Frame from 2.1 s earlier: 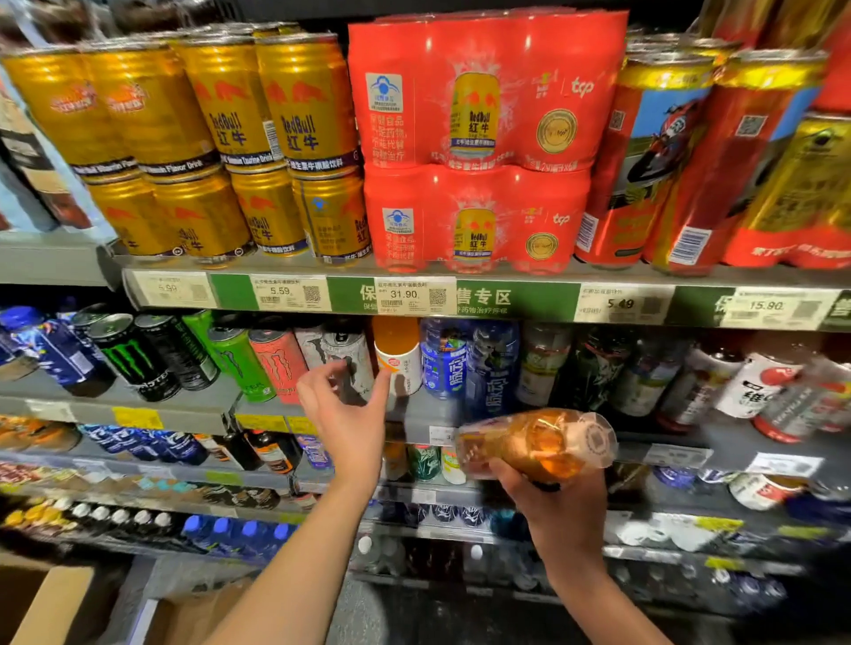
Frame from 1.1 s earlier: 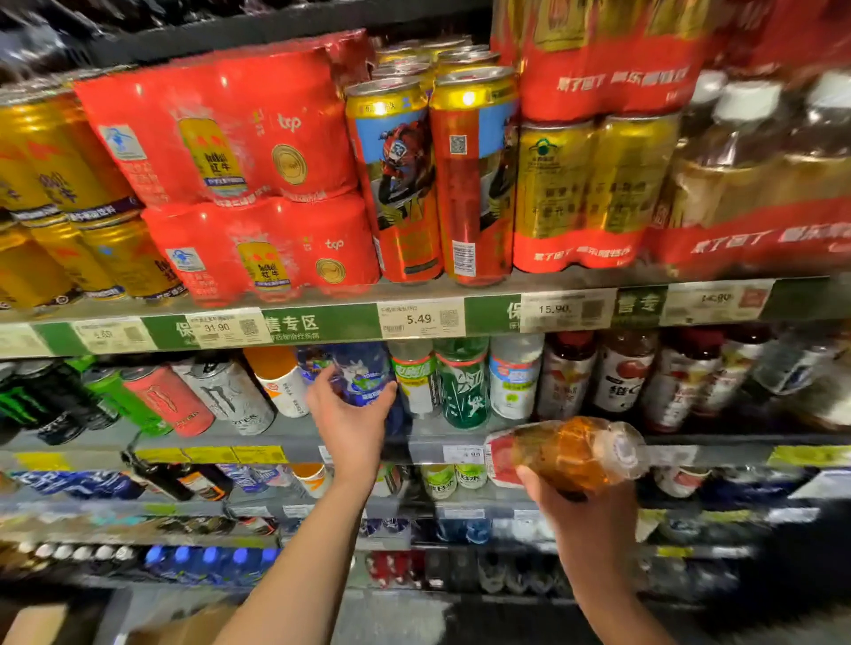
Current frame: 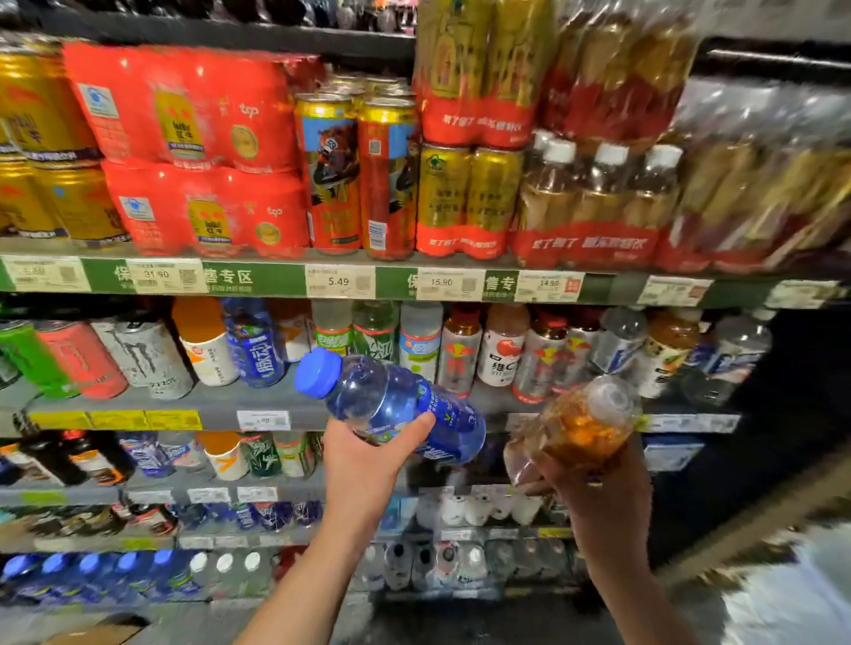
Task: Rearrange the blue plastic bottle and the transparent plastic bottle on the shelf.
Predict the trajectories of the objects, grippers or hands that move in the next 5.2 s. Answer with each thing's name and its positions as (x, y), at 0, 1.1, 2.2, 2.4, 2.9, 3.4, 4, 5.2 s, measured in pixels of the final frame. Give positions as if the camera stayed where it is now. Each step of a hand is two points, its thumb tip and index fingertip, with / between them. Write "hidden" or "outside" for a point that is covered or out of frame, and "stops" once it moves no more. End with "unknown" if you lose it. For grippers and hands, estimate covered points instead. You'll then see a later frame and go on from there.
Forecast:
amber energy drink bottle with clear cap: (574, 432) outside (832, 200) stops
blue plastic bottle with blue cap: (392, 406) (849, 252) (833, 275) (815, 277) (818, 283) (820, 292) (825, 292) (848, 247)
left hand: (428, 419)/(404, 402) outside/(767, 253) outside/(761, 278) (829, 302)/(766, 283) (841, 309)/(762, 285) (850, 313)/(753, 290) outside/(757, 292) outside/(786, 257)
right hand: (533, 463)/(578, 422) outside outside outside outside outside outside outside

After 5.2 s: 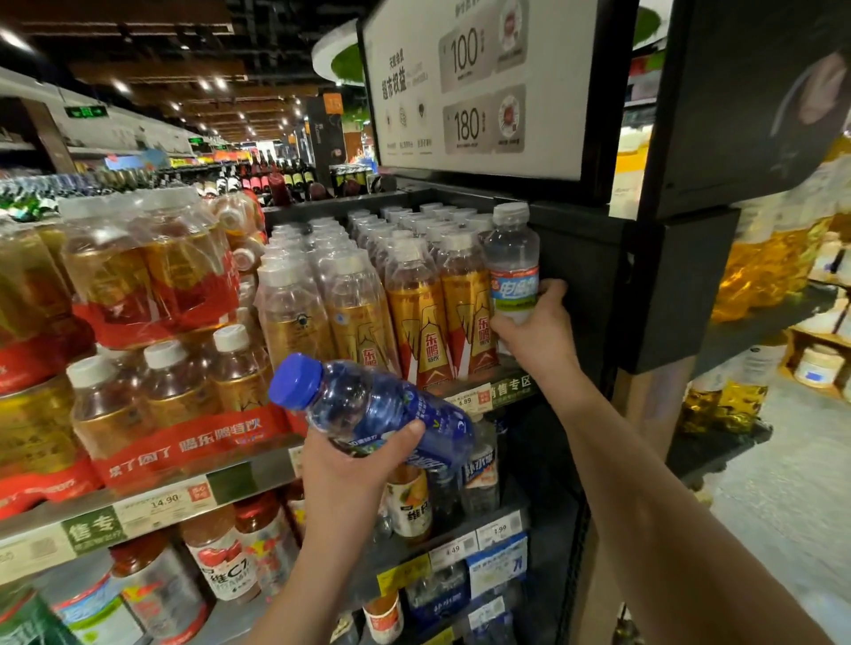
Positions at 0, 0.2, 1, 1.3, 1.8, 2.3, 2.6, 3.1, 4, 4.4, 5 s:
blue plastic bottle with blue cap: (375, 410) (370, 397) (227, 565) outside outside outside outside outside outside stops
clear electrolyte bottle with blue, red and green label: (512, 273) (517, 275) (388, 527) outside hidden outside outside outside outside outside outside
left hand: (429, 422)/(382, 404) (408, 408)/(376, 386) (267, 577)/(231, 555) outside outside outside outside outside outside outside outside
right hand: (493, 318)/(532, 285) (489, 327)/(543, 276) (381, 551)/(424, 467) outside/(332, 569) outside outside outside outside outside outside outside

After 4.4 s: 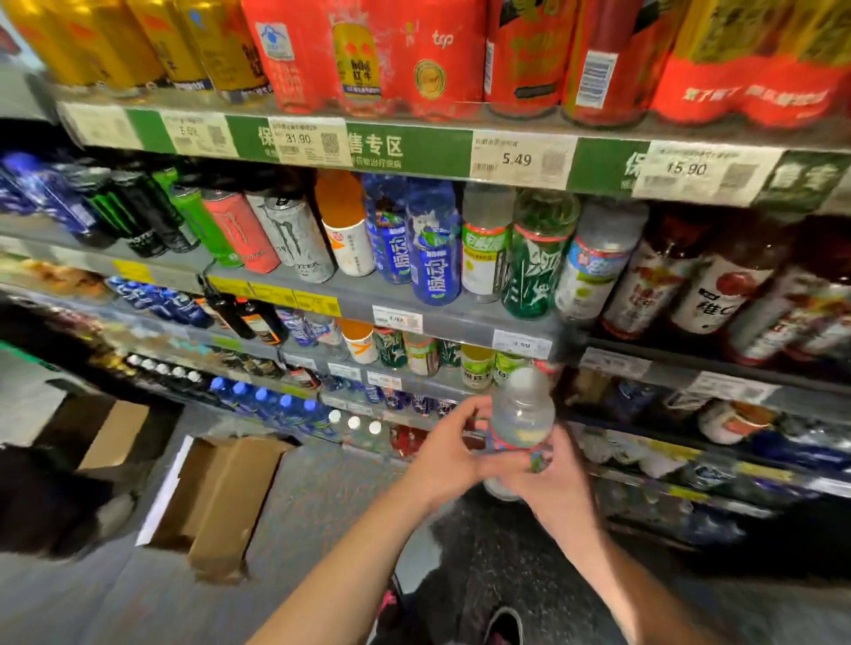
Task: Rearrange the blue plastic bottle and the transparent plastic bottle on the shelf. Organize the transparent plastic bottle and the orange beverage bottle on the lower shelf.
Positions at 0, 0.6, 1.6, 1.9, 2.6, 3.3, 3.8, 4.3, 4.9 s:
clear electrolyte bottle with blue, red and green label: (519, 432) (508, 472) (494, 421) (509, 416) (621, 393) (618, 395) (618, 395) (618, 395) hidden
amber energy drink bottle with clear cap: hidden (587, 393) (588, 377) (611, 403) (688, 504) (643, 494) (672, 421) outside hidden
left hand: (526, 462)/(505, 412) (518, 482)/(493, 437) (492, 437)/(472, 416) (509, 424)/(476, 412) (608, 387)/(576, 373) (524, 393)/(508, 383) (710, 481)/(672, 396) outside unknown
right hand: (489, 476)/(511, 430) (534, 478)/(552, 450) (559, 367)/(611, 374) (577, 397)/(629, 402) (649, 496)/(696, 501) (605, 501)/(630, 492) (626, 458)/(671, 415) outside unknown

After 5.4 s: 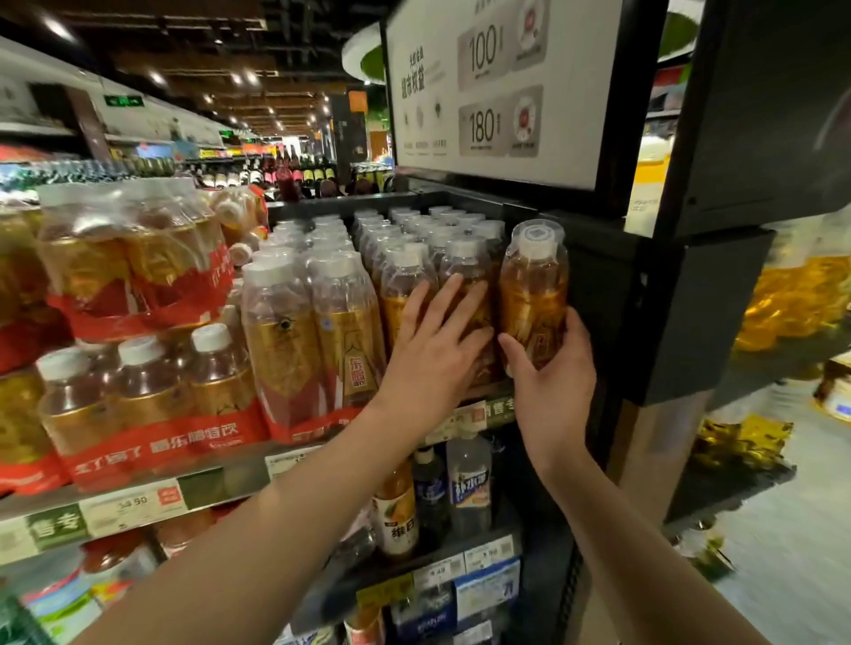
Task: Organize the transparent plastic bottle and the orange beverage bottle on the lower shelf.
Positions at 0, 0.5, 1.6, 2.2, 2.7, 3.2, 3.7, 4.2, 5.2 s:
amber energy drink bottle with clear cap: (533, 298) (521, 291) (517, 315) stops
clear bottle with blue and pink label: (346, 520) (346, 520) hidden (349, 492) (343, 518) (267, 581) (230, 586) (325, 573) (321, 573)
orange drink bottle with white label: (395, 512) (395, 512) (395, 512) (395, 512) (395, 512) (382, 501) (337, 508) stops
clear bottle with blue and pink label: (469, 483) (469, 483) (468, 466) (471, 478) (471, 478) (471, 478) (471, 478) (470, 475) (480, 470)
left hand: (474, 361)/(481, 329) (467, 357)/(475, 326) (379, 453)/(381, 436) (366, 502)/(333, 488) (364, 521)/(325, 484) (264, 591)/(208, 567) (213, 599)/(176, 555) (315, 587)/(275, 536) (318, 570)/(263, 546)
right hand: (505, 333)/(561, 297) (501, 321)/(555, 291) (457, 455)/(463, 439) (445, 521)/(454, 511) (404, 535)/(422, 503) (361, 532)/(395, 495) (325, 539)/(346, 511) (439, 503)/(490, 489) (407, 510)/(444, 472)

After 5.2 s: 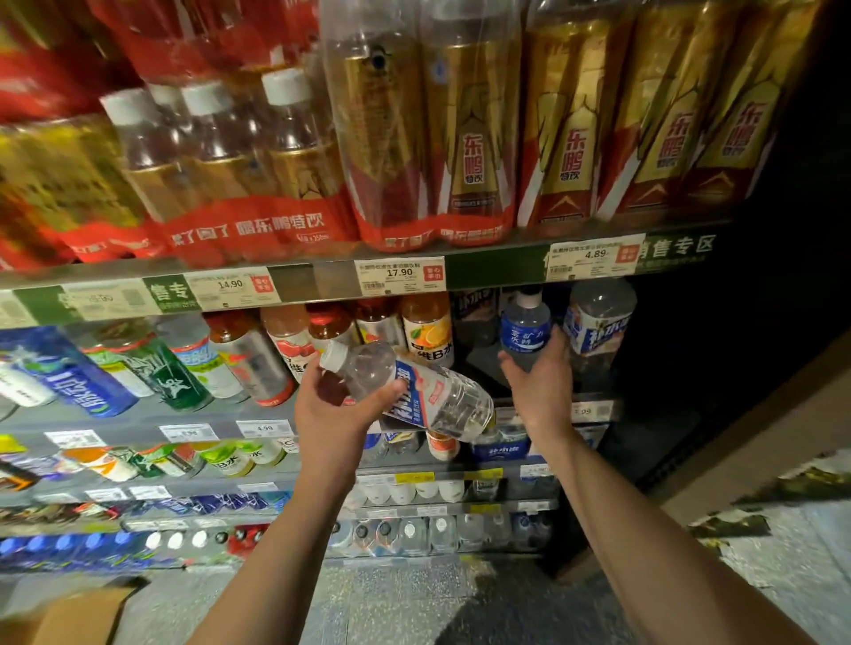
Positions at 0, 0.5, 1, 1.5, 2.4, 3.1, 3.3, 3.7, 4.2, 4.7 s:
clear bottle with blue and pink label: (410, 390) (421, 384) (536, 345) (545, 334) (533, 333) (533, 333) (533, 333) (533, 333) (533, 333) (488, 328)
clear bottle with blue and pink label: (598, 327) (598, 327) (598, 330) (592, 325) (559, 330) stops
small bottle with dark blue label and white cap: (525, 332) (475, 337) (475, 337) (475, 337) (475, 337) (469, 335) (468, 337) (482, 363) (616, 352) (577, 350)
left hand: (407, 386)/(356, 354) (415, 392)/(378, 347) (552, 343)/(513, 304) (556, 329)/(531, 293) (432, 359)/(415, 370) (376, 381)/(355, 389) (371, 384)/(356, 393) (403, 394)/(391, 402) (519, 367)/(503, 345) (510, 340)/(470, 322)
right hand: (502, 353)/(550, 324) (502, 359)/(513, 333) (590, 365)/(632, 328) (578, 351)/(608, 319) (489, 372)/(503, 351) (441, 352)/(495, 325) (444, 352)/(493, 329) (446, 374)/(497, 354) (582, 364)/(609, 338) (553, 375)/(576, 339)

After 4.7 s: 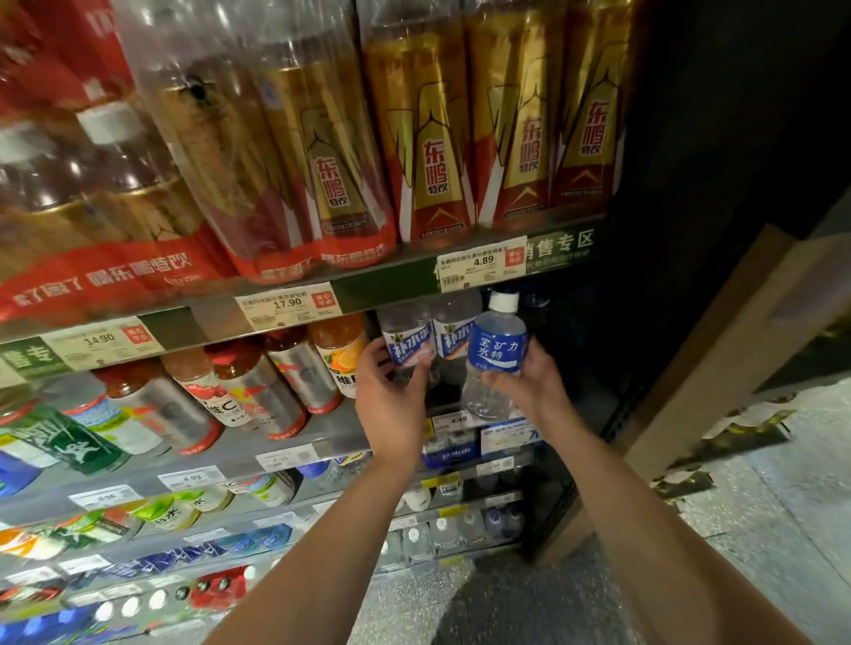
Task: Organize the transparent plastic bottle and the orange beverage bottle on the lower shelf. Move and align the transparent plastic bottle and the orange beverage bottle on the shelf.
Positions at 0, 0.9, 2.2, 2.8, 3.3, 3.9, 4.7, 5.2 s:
clear electrolyte bottle with blue, red and green label: (273, 488) (273, 488) (273, 488) (273, 488) (273, 488) (266, 469) (208, 518) (157, 562)
clear bottle with blue and pink label: (408, 340) (406, 342) (449, 334) stops
orange drink bottle with white label: (343, 354) (343, 354) (339, 362) (320, 441) (298, 548) (316, 561) (260, 517) (230, 494)
small bottle with dark blue label and white cap: (496, 351) (502, 330) (481, 341) (481, 341) hidden hidden hidden hidden
left hand: (428, 351)/(388, 338) (422, 353)/(388, 340) (160, 469)/(164, 468) (152, 530)/(155, 526) (229, 539)/(210, 530) (279, 468)/(253, 471) unknown
right hand: (477, 379)/(495, 340) (483, 358)/(516, 315) (304, 388)/(354, 355) (278, 471)/(319, 433) (260, 578)/(315, 534) (281, 585)/(340, 540) unknown

